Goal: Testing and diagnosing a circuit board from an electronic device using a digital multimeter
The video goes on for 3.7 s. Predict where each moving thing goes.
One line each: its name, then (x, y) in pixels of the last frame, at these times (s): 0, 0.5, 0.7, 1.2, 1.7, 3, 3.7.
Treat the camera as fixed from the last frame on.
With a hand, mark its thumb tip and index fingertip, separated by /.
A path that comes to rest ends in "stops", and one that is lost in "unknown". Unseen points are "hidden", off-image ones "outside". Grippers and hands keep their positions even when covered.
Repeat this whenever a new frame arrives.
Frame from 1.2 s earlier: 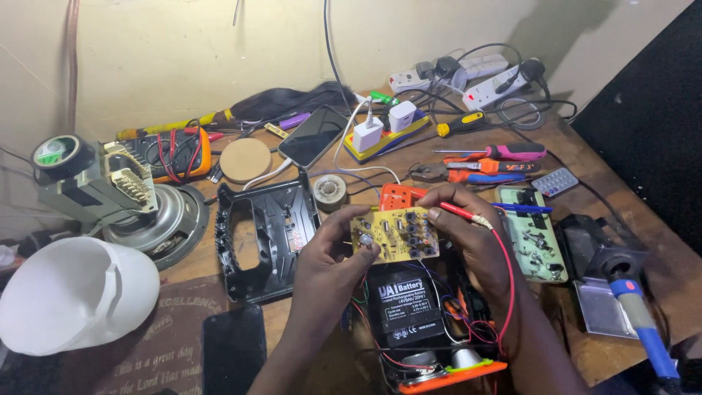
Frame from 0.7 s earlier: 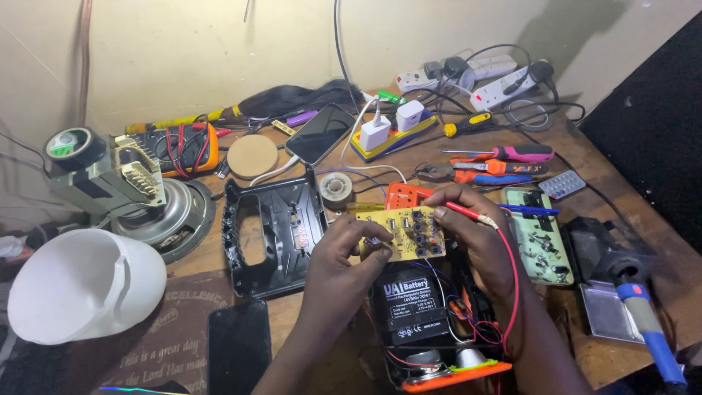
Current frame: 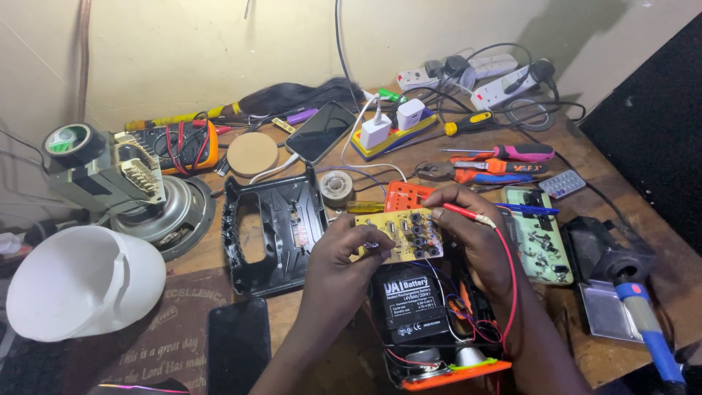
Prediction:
left hand: (387, 252)/(390, 248) (382, 244)/(383, 234) (373, 249)/(381, 230) (388, 245)/(379, 243) (387, 247)/(377, 245) (385, 245)/(381, 243) (341, 240)/(349, 221)
right hand: (434, 212)/(428, 206) (433, 210)/(428, 208) (429, 214)/(421, 199) (433, 211)/(427, 208) (434, 212)/(429, 209) (434, 213)/(427, 210) (453, 206)/(436, 196)

